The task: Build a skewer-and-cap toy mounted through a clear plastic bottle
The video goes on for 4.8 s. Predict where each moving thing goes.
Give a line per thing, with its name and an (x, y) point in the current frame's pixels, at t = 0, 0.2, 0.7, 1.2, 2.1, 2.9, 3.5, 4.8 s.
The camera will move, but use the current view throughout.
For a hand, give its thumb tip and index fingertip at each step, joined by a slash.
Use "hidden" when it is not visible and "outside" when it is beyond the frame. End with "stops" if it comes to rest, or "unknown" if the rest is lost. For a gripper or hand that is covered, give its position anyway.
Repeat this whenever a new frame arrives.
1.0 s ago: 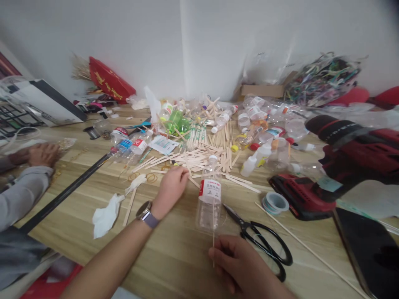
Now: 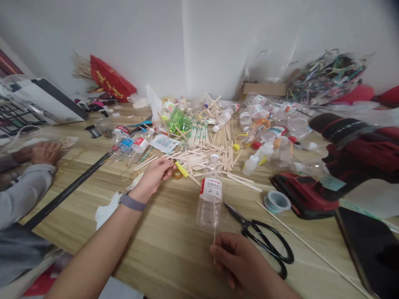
yellow-orange rubber band: (173, 169) (171, 168) (181, 188) (190, 207) (211, 249) (215, 235) (211, 243) (213, 258)
left hand: (174, 162)/(173, 167) (175, 161)/(175, 163) (183, 188)/(180, 191) (208, 255)/(209, 260) (220, 252)/(208, 259) (211, 250)/(201, 260) (210, 244)/(203, 263) (213, 246)/(211, 261)
right hand: (205, 248)/(217, 260) (205, 247)/(217, 260) (205, 247)/(217, 260) (206, 242)/(215, 262) (209, 248)/(207, 261) (223, 232)/(228, 245) (211, 256)/(220, 277) (200, 257)/(188, 256)

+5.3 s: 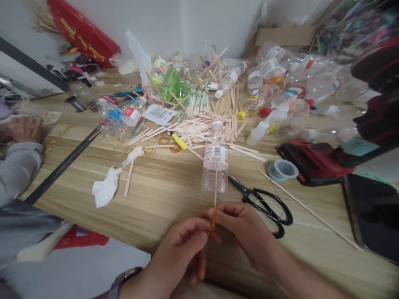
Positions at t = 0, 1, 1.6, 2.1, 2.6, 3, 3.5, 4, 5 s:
clear plastic bottle with red-and-white label and inserted skewer: (215, 159) (214, 157) (214, 151) (203, 153) (198, 151) (199, 153) (205, 155) (233, 157) (213, 147)
yellow-orange rubber band: (213, 219) (212, 206) (219, 201) (213, 197) (214, 198) (211, 207) (209, 209) (216, 208) (217, 204)
left hand: (211, 231)/(211, 233) (213, 212)/(205, 222) (226, 201)/(218, 209) (223, 201)/(211, 204) (214, 196)/(205, 201) (214, 200)/(205, 207) (216, 203)/(206, 213) (212, 221)/(210, 222) (219, 212)/(221, 215)
right hand: (203, 208)/(206, 224) (211, 209)/(215, 223) (217, 203)/(217, 218) (216, 204)/(220, 211) (233, 204)/(239, 208) (218, 219)/(216, 229) (200, 218)/(193, 218) (206, 202)/(214, 216) (212, 208)/(221, 221)

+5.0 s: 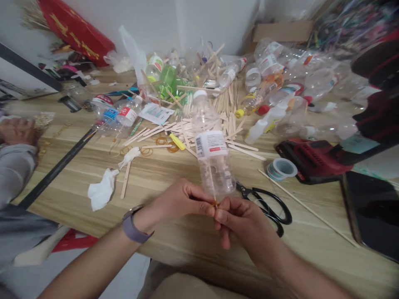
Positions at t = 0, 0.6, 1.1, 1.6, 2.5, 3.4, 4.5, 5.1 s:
clear plastic bottle with red-and-white label and inserted skewer: (211, 147) (205, 149) (203, 152) (189, 149) (213, 155) (229, 142) (207, 145) (193, 154)
yellow-orange rubber band: (216, 205) (216, 194) (218, 198) (215, 200) (212, 206) (214, 204) (215, 195) (215, 198)
left hand: (218, 214)/(220, 217) (223, 197)/(218, 206) (226, 201)/(218, 206) (220, 194)/(213, 202) (220, 208)/(215, 215) (202, 206)/(208, 208) (224, 195)/(215, 204) (224, 200)/(212, 207)
right hand: (211, 210)/(220, 223) (216, 199)/(213, 204) (215, 201)/(218, 208) (231, 205)/(233, 213) (208, 227)/(201, 226) (212, 205)/(221, 221) (212, 203)/(211, 210) (209, 206)/(214, 211)

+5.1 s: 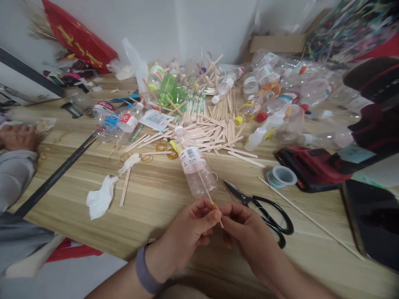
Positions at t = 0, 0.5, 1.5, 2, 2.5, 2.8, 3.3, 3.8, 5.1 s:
clear plastic bottle with red-and-white label and inserted skewer: (193, 162) (194, 162) (215, 147) (211, 151) (211, 156) (211, 156) (212, 158) (212, 158) (207, 151)
yellow-orange rubber band: (216, 208) (216, 206) (224, 212) (225, 205) (219, 207) (220, 206) (221, 210) (219, 208) (217, 216)
left hand: (224, 210)/(213, 216) (226, 208)/(217, 214) (225, 212)/(223, 217) (229, 208)/(224, 210) (225, 205)/(224, 211) (220, 206)/(217, 207) (216, 212)/(217, 219) (210, 198)/(213, 207) (211, 215)/(191, 227)
right hand: (209, 216)/(214, 220) (218, 208)/(225, 219) (218, 223)/(231, 237) (214, 222)/(224, 229) (215, 211)/(212, 226) (217, 212)/(225, 228) (218, 215)/(225, 233) (221, 217)/(225, 233) (218, 222)/(226, 240)

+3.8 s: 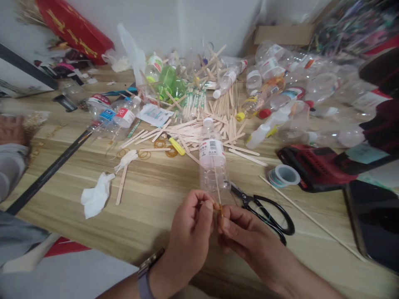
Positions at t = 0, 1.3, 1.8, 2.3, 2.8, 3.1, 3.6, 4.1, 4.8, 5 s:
clear plastic bottle with red-and-white label and inserted skewer: (213, 156) (207, 149) (220, 153) (203, 152) (193, 154) (200, 154) (201, 155) (219, 165) (212, 153) (193, 156)
yellow-orange rubber band: (219, 209) (218, 218) (223, 207) (219, 202) (218, 203) (217, 208) (216, 211) (219, 230) (218, 216) (216, 214)
left hand: (210, 199)/(213, 208) (211, 216)/(189, 228) (231, 215)/(226, 218) (228, 204)/(222, 214) (226, 203)/(220, 209) (223, 210)/(219, 216) (224, 215)/(214, 219) (225, 231)/(214, 236) (227, 219)/(216, 223) (224, 214)/(214, 220)
right hand: (222, 219)/(225, 235) (219, 225)/(226, 242) (223, 216)/(226, 234) (223, 208)/(221, 221) (220, 210)/(224, 219) (224, 208)/(230, 217) (227, 209)/(236, 233) (217, 241)/(225, 259) (213, 233)/(218, 242) (212, 223)/(218, 237)

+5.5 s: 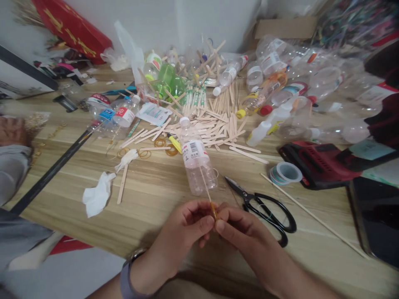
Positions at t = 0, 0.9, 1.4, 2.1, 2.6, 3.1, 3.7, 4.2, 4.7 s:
clear plastic bottle with red-and-white label and inserted skewer: (196, 157) (208, 156) (208, 157) (209, 159) (212, 156) (197, 157) (174, 144) (156, 150) (156, 152)
yellow-orange rubber band: (214, 210) (214, 212) (216, 214) (217, 215) hidden hidden hidden (156, 191) (154, 193)
left hand: (221, 216)/(218, 210) (219, 212)/(215, 217) (213, 204)/(214, 222) (219, 206)/(225, 217) (216, 210)/(218, 226) (204, 203)/(205, 223) (180, 179)/(181, 193) (153, 178)/(150, 195) (158, 151)/(142, 140)
right hand: (214, 220)/(219, 238) (212, 224)/(219, 244) (214, 226)/(222, 248) (212, 221)/(212, 242) (211, 226)/(208, 242) unknown

